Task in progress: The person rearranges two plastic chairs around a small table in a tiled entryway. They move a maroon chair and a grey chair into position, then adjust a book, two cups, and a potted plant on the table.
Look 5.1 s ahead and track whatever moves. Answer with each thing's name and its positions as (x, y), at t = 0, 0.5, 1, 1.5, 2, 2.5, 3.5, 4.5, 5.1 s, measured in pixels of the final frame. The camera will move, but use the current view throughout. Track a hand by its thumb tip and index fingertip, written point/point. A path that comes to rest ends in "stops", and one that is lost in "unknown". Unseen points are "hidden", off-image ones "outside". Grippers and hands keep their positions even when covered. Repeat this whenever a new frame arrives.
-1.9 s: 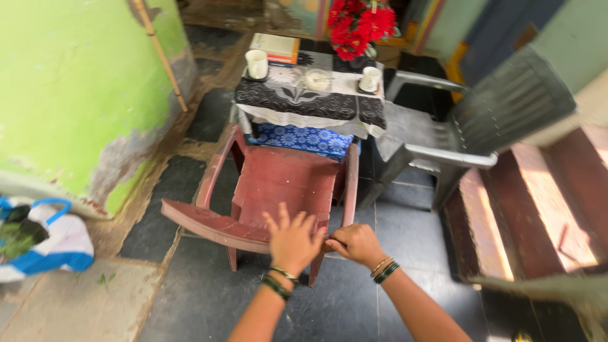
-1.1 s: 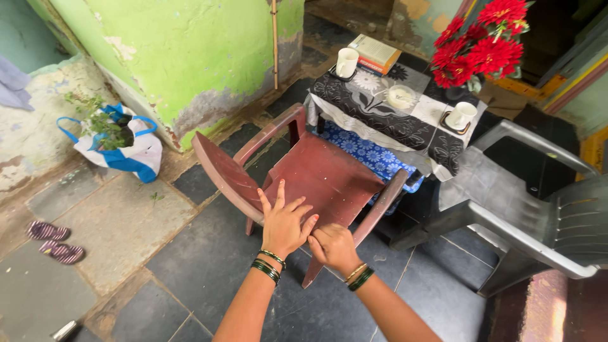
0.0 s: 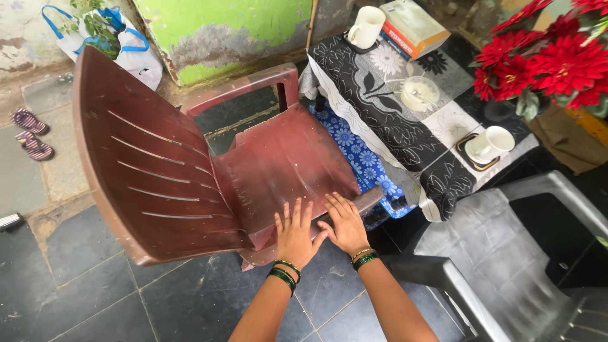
maroon plastic chair: (237, 176) (230, 184) (233, 188) (227, 194) (234, 156) stops
grey plastic chair: (518, 276) (518, 276) (518, 276) (518, 276) (518, 276) (518, 276) outside outside outside
left hand: (328, 232)/(308, 202) (314, 247)/(290, 226) (313, 247)/(287, 234) (310, 252)/(288, 235) (336, 268)/(318, 233) (453, 311)/(441, 269) outside outside outside
right hand: (320, 223)/(326, 202) (327, 212)/(330, 208) (327, 212)/(331, 213) (326, 217)/(330, 216) (364, 247)/(369, 233) (474, 306)/(485, 292) outside outside outside

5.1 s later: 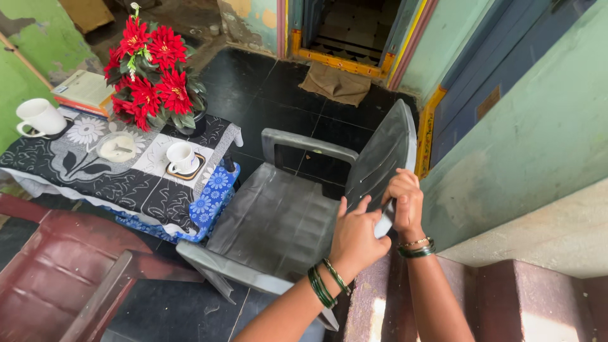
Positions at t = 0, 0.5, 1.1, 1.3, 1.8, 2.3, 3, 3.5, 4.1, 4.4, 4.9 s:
grey plastic chair: (313, 219) (283, 192) (292, 159) (299, 145) (315, 112) (314, 88) (313, 60) (312, 50) (301, 42) (299, 43) (305, 26)
left hand: (383, 234)/(377, 221) (353, 187)/(350, 150) (366, 142)/(355, 110) (372, 108)/(363, 84) (385, 56)/(372, 51) (369, 26)/(369, 22) outside outside outside outside outside
right hand: (401, 190)/(386, 200) (351, 138)/(350, 151) (360, 92)/(348, 105) (369, 68)/(358, 69) (404, 50)/(383, 45) (383, 13)/(381, 9) outside outside outside outside outside

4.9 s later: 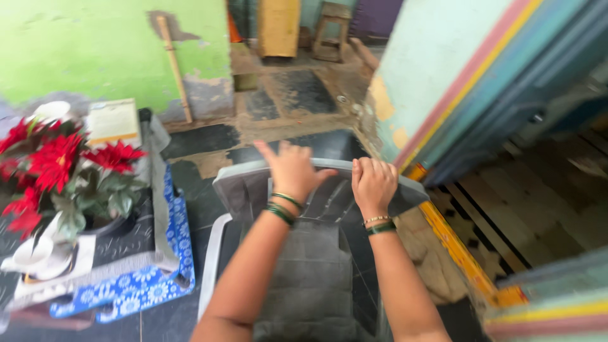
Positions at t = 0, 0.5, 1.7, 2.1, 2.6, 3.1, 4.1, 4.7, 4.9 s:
grey plastic chair: (309, 247) (316, 256) (293, 236) (302, 203) (310, 191) (297, 189) (319, 183) (325, 205) (323, 212)
left hand: (331, 174)/(302, 158) (314, 177)/(277, 169) (281, 162)/(249, 162) (286, 136)/(258, 146) (277, 130)/(250, 140) (265, 120)/(235, 129) (250, 137)/(221, 147) (263, 179)/(230, 202) (263, 187)/(227, 213)
right hand: (356, 159)/(361, 167) (343, 161)/(348, 167) (299, 158)/(319, 142) (297, 137)/(310, 120) (314, 102)/(319, 111) (295, 99)/(303, 110) (287, 116)/(297, 115) (289, 152)/(296, 141) (287, 158)/(292, 145)

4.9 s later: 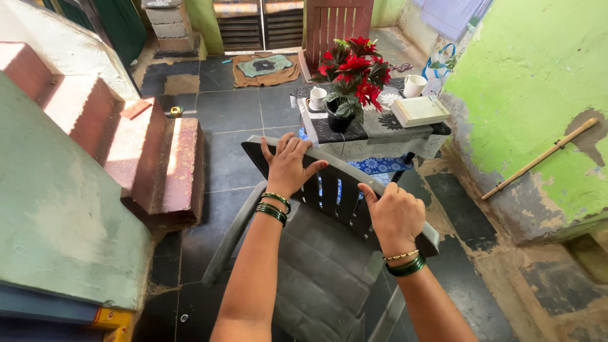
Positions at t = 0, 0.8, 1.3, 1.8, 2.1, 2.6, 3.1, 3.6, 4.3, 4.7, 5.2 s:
grey plastic chair: (318, 237) (329, 252) (375, 267) (380, 282) (377, 290) (378, 290) (381, 291) (376, 290) (372, 276) (388, 262) (395, 230)
left hand: (327, 165)/(308, 147) (337, 170)/(315, 152) (415, 172)/(387, 154) (402, 184)/(370, 174) (389, 187)/(357, 178) (381, 188)/(349, 184) (390, 183)/(358, 180) (392, 184)/(362, 178) (379, 183)/(352, 175) (374, 186)/(343, 186) (363, 190)/(338, 206)
right hand: (361, 185)/(389, 203) (374, 193)/(403, 205) (450, 194)/(477, 207) (431, 196)/(454, 202) (419, 194)/(442, 197) (411, 194)/(435, 191) (409, 190)/(428, 187) (405, 189)/(421, 182) (394, 181)/(407, 173) (390, 182)/(393, 169) (377, 172)/(378, 153)

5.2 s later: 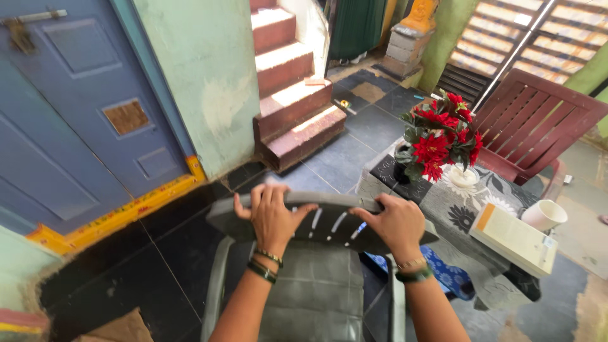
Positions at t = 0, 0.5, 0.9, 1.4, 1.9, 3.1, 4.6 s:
grey plastic chair: (309, 266) (318, 267) (321, 266) (315, 287) (307, 328) (329, 319) outside
left hand: (317, 204)/(286, 192) (340, 193)/(305, 185) (333, 192)/(297, 188) (327, 203)/(291, 199) (319, 230)/(279, 241) (289, 236)/(259, 238) outside/(243, 334)
right hand: (351, 210)/(378, 203) (354, 201)/(380, 202) (346, 198)/(373, 199) (341, 206)/(368, 205) (331, 224)/(355, 216) (318, 215)/(329, 192) (292, 270)/(296, 236)

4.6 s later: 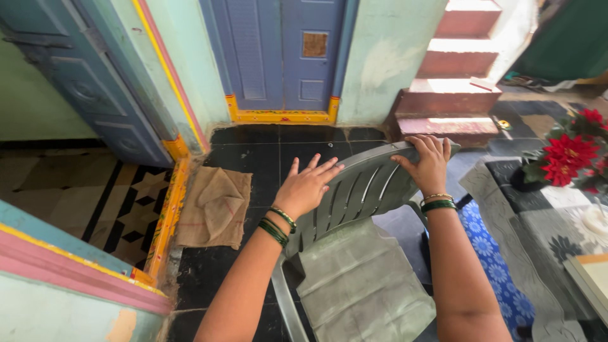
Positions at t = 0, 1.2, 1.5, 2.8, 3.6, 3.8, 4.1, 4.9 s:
grey plastic chair: (356, 237) (373, 257) (381, 270) (353, 250) (315, 257) (328, 262) (375, 278) (394, 263)
left hand: (326, 188)/(341, 166) (346, 208)/(369, 191) (377, 215)/(386, 187) (380, 217)/(386, 182) (365, 268)/(405, 256) (377, 284)/(422, 278) (459, 290)/(516, 288) (470, 293)/(544, 328)
right hand: (391, 158)/(408, 140) (424, 176)/(432, 153) (398, 191)/(400, 173) (363, 188)/(370, 183) (338, 253)/(369, 245) (354, 266)/(381, 276) (408, 269)/(441, 302) (443, 312)/outside

